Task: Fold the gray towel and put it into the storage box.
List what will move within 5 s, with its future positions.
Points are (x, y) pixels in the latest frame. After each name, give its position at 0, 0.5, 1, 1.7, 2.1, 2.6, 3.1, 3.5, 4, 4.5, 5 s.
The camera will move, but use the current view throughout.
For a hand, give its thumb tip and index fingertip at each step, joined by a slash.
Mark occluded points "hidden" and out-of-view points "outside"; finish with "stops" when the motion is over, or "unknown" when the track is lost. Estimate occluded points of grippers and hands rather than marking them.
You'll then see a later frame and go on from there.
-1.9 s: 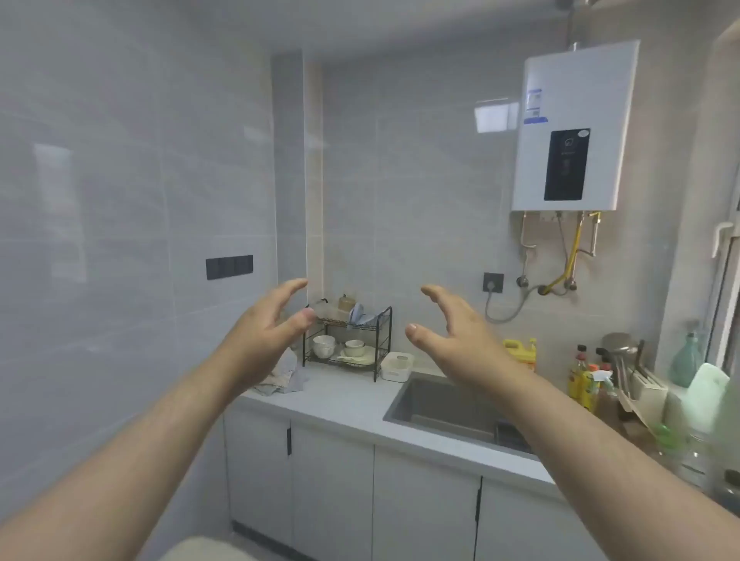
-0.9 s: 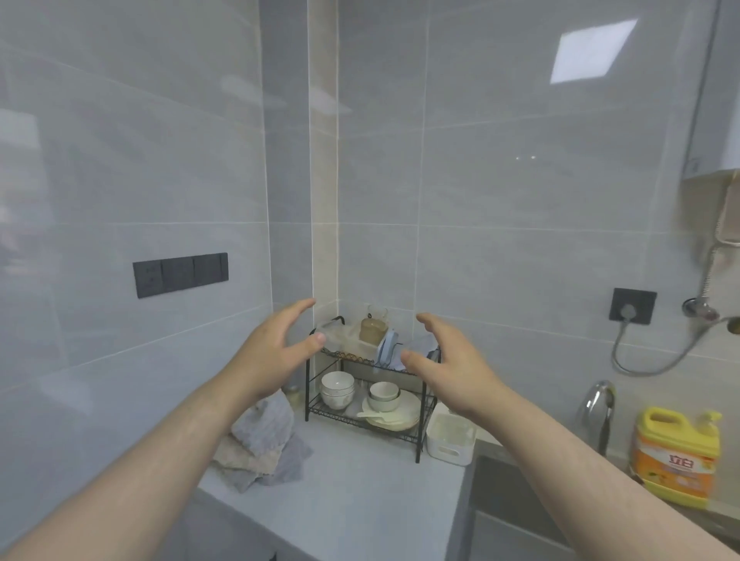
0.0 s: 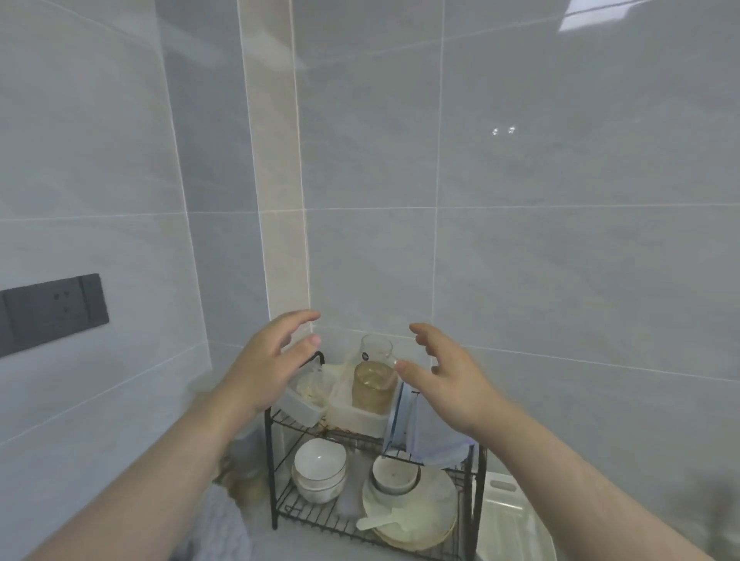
gray towel: (217, 527) (217, 527) (217, 527) (180, 560) (195, 535) (251, 557) outside outside outside outside outside
left hand: (320, 335)/(325, 310) (249, 388)/(265, 366) (191, 493)/(198, 479) outside/(150, 560) outside (186, 470)/(190, 481) (313, 530)/(314, 536) outside outside outside outside
right hand: (396, 358)/(407, 318) (311, 396)/(319, 372) (254, 532)/(251, 537) outside outside (217, 536)/(238, 511) outside/(427, 556) outside outside outside outside

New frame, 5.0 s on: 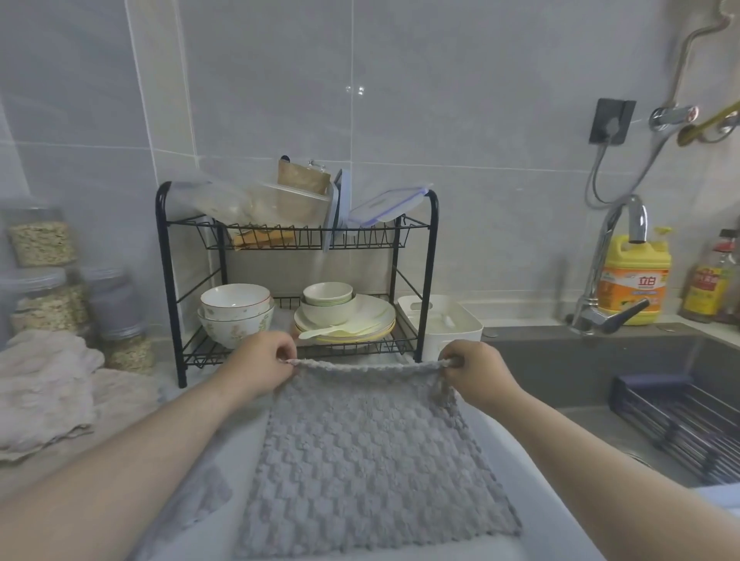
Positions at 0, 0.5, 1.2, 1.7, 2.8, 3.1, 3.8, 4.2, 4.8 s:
gray towel: (372, 453) (380, 474) (380, 502) (380, 497) (412, 478) (417, 475) (336, 479) (326, 485) (336, 487)
left hand: (285, 366)/(294, 365) (274, 405)/(279, 409) (247, 533)/(251, 541) (304, 489)/(322, 432) (392, 537)/(381, 449) (401, 507)/(395, 448) (319, 444)/(313, 438) (291, 464)/(301, 426) (302, 450)/(270, 445)
right hand: (454, 367)/(441, 368) (480, 405)/(481, 412) (523, 535)/(522, 534) (458, 485)/(454, 452) (489, 443)/(482, 403) (476, 421)/(475, 396) (356, 428)/(349, 417) (351, 483)/(336, 453) (390, 446)/(389, 462)

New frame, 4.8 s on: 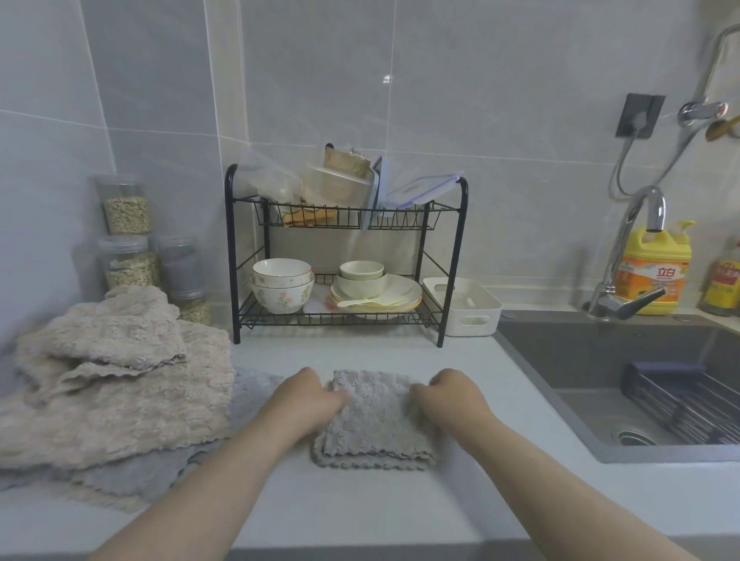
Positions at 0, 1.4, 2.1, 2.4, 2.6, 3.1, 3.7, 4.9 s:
gray towel: (376, 419) (395, 346) (390, 360) (378, 359) (388, 360) (406, 297) (694, 113) hidden
left hand: (348, 388)/(320, 385) (384, 322)/(380, 332) (396, 312)/(387, 297) (372, 301)/(369, 295) (372, 328)/(375, 307) (375, 285)/(380, 262) (641, 87)/(639, 81) unknown
right hand: (421, 389)/(420, 401) (402, 315)/(408, 324) (398, 362)/(381, 323) (390, 374)/(379, 350) (421, 368)/(405, 351) (431, 296)/(424, 275) outside unknown

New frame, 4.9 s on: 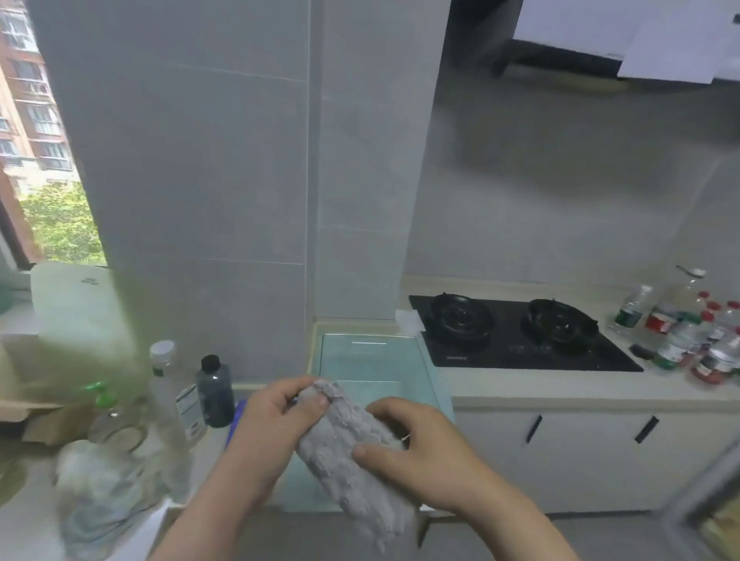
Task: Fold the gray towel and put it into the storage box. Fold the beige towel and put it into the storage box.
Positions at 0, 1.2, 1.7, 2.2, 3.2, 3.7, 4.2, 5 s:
gray towel: (350, 463) hidden hidden hidden (338, 389) (338, 389) (338, 389) hidden

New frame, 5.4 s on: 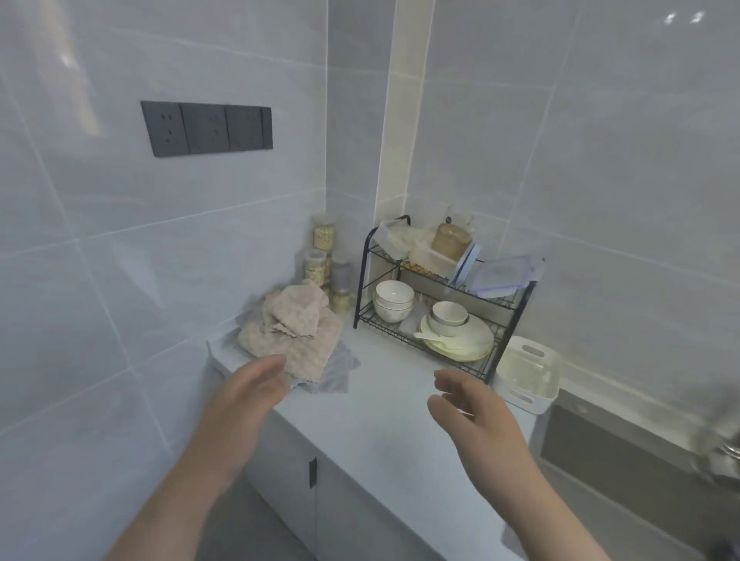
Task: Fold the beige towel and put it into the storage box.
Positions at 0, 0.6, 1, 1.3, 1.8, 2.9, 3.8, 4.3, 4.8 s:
beige towel: (296, 309) (296, 309) (296, 309) (300, 308) (300, 321) (350, 353) (398, 431) (389, 426) (390, 417)
left hand: (297, 378)/(294, 353) (306, 278)/(301, 272) (292, 277)/(293, 273) (291, 286)/(292, 279) (301, 293)/(304, 289) (333, 292)/(353, 296) (387, 396)/(403, 382) (368, 406)/(381, 394) (349, 398)/(346, 395)
right hand: (432, 397)/(431, 374) (381, 290)/(381, 279) (323, 277)/(328, 274) (322, 290)/(317, 292) (315, 292)/(317, 297) (400, 327)/(395, 327) (434, 415)/(443, 396) (409, 431)/(425, 412) (431, 509)/(428, 502)

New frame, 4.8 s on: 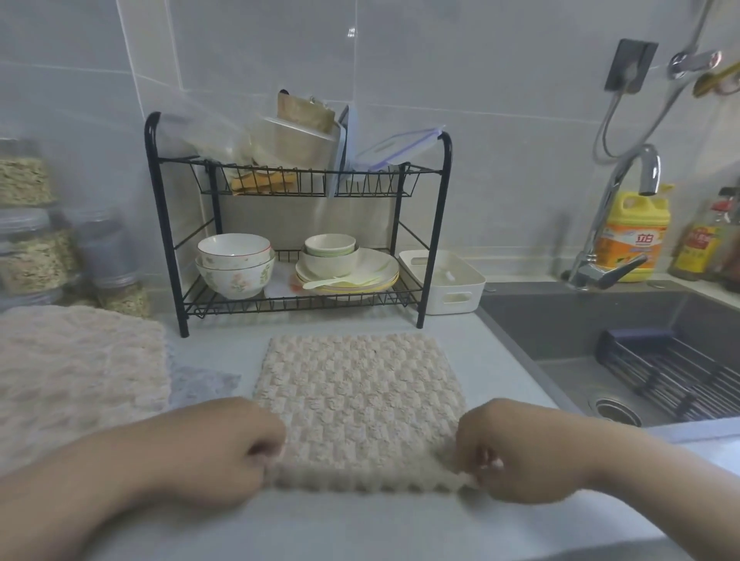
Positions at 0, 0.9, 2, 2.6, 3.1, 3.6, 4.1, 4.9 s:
beige towel: (361, 411) (355, 401) (354, 391) (351, 393) (351, 388) (368, 389) (406, 421) (321, 419)
left hand: (277, 429)/(262, 430) (281, 357)/(278, 363) (278, 357)/(263, 363) (275, 354)/(269, 357) (282, 330)/(272, 341) (351, 394)/(350, 396) (407, 370)/(419, 391) (297, 399)/(313, 386)
right hand: (524, 489)/(503, 488) (454, 359)/(435, 362) (424, 349)/(424, 355) (429, 358)/(427, 355) (430, 332)/(440, 353) (443, 374)/(444, 378) (457, 362)/(453, 337) (379, 445)/(359, 414)

